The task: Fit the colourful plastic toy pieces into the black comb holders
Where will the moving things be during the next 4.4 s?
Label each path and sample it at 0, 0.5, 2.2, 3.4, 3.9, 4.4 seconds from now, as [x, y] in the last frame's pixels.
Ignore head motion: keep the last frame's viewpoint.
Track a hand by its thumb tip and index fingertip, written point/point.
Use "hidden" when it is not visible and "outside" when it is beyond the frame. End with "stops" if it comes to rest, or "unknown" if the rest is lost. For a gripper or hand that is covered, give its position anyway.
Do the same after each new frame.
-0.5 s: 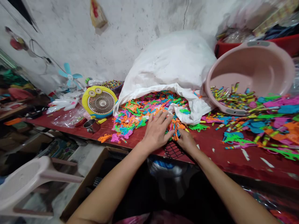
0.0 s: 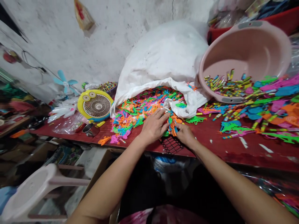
black comb holder with colourful toy pieces: [171, 131] [169, 130] [154, 127] [153, 126] [158, 127] [159, 126]
blue and orange toy pieces: hidden hidden [193, 124] [194, 131] stops
left hand: [169, 124]/[171, 114] [167, 124]/[171, 115] [152, 134]/[149, 131] [154, 137]/[148, 128] [154, 137]/[153, 134] [153, 138]/[152, 131]

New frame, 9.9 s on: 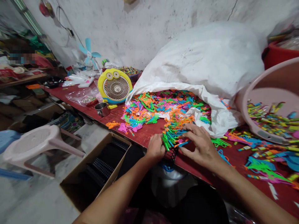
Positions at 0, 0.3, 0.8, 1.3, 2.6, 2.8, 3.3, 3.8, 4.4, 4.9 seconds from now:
left hand: [163, 144]/[166, 140] [164, 143]/[166, 140] [163, 143]/[167, 141] [165, 142]/[167, 142] [171, 136]/[170, 131] [172, 132]/[169, 131] [173, 137]/[167, 127] [176, 141]/[172, 132] [171, 139]/[167, 134] [169, 135]/[169, 133]
right hand: [182, 145]/[182, 139] [180, 143]/[181, 138] [180, 144]/[182, 139] [180, 143]/[181, 139] [179, 141]/[179, 136] [176, 138]/[173, 126] [193, 144]/[187, 123] [190, 145]/[184, 124] [193, 142]/[192, 133] [185, 137]/[185, 140]

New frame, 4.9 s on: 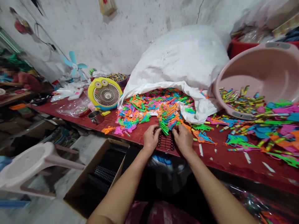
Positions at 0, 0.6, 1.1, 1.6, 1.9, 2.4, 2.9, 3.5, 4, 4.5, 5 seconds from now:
black comb holder with colourful toy pieces: [167, 125] [166, 125] [164, 124] [163, 124] [163, 124] [163, 124] [163, 124] [163, 124] [162, 123] [160, 125] [160, 125]
blue and orange toy pieces: [203, 137] [203, 137] [194, 134] [188, 134] [173, 137] [163, 143] [163, 141] [165, 144] [177, 132] [166, 128] [162, 128]
left hand: [160, 129]/[160, 127] [162, 137]/[160, 133] [155, 132]/[156, 129] [154, 141]/[156, 137] [177, 150]/[179, 150] [177, 157]/[175, 157] [174, 151]/[175, 157] [174, 153]/[171, 156] [166, 149]/[165, 143] [161, 148]/[163, 146] [159, 148]/[163, 147]
right hand: [174, 129]/[175, 131] [206, 140]/[204, 138] [196, 140]/[194, 137] [189, 140]/[184, 138] [179, 149]/[173, 142] [178, 158]/[169, 148] [175, 152]/[172, 147] [172, 152]/[167, 145] [176, 135]/[178, 133] [168, 133]/[170, 132] [166, 133]/[168, 136]

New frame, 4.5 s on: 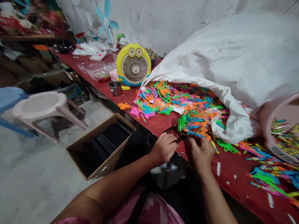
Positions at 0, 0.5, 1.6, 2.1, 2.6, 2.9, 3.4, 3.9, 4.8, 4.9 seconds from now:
black comb holder with colourful toy pieces: [187, 125] [186, 125] [188, 125] [188, 124] [188, 123] [192, 121] [191, 121] [190, 119] stops
blue and orange toy pieces: [196, 133] [192, 131] [192, 131] [190, 129] hidden hidden hidden hidden hidden hidden
left hand: [176, 149]/[179, 147] [176, 148]/[178, 148] [184, 118]/[184, 110] [182, 119]/[182, 117] [182, 118]/[182, 112] [200, 132]/[196, 128] [198, 126]/[192, 126] [193, 126]/[189, 126] [190, 121]/[188, 120] [189, 121]/[188, 120]
right hand: [191, 138]/[191, 137] [189, 136]/[189, 140] [188, 136]/[186, 136] [188, 136]/[187, 137] [187, 133]/[186, 134] [185, 133]/[184, 133] [184, 133]/[184, 134] [184, 130]/[183, 132] [189, 132]/[186, 129] [184, 130]/[182, 128]

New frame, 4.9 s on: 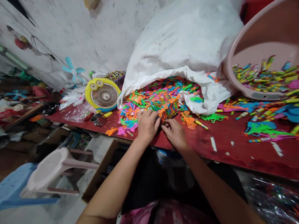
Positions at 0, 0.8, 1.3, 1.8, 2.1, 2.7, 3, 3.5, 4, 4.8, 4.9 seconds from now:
black comb holder with colourful toy pieces: [163, 112] [163, 112] [163, 112] [164, 111] [163, 113] [167, 116] [171, 119] [171, 124] [171, 122] [172, 122] [174, 123]
left hand: [160, 117]/[159, 116] [163, 122]/[162, 124] [162, 122]/[162, 125] [163, 123]/[162, 125] [162, 123]/[161, 127] [169, 128]/[169, 130] [177, 140]/[179, 135] [185, 101]/[185, 91] [181, 99]/[181, 88] [162, 137]/[164, 133] [169, 141]/[168, 135]
right hand: [165, 125]/[164, 124] [171, 124]/[167, 122] [171, 124]/[168, 121] [176, 123]/[173, 120] [175, 123]/[173, 120] [179, 126]/[178, 118] [187, 120]/[186, 112] [189, 112]/[186, 106] [193, 112]/[188, 107] [183, 134]/[181, 129] [183, 133]/[183, 129]

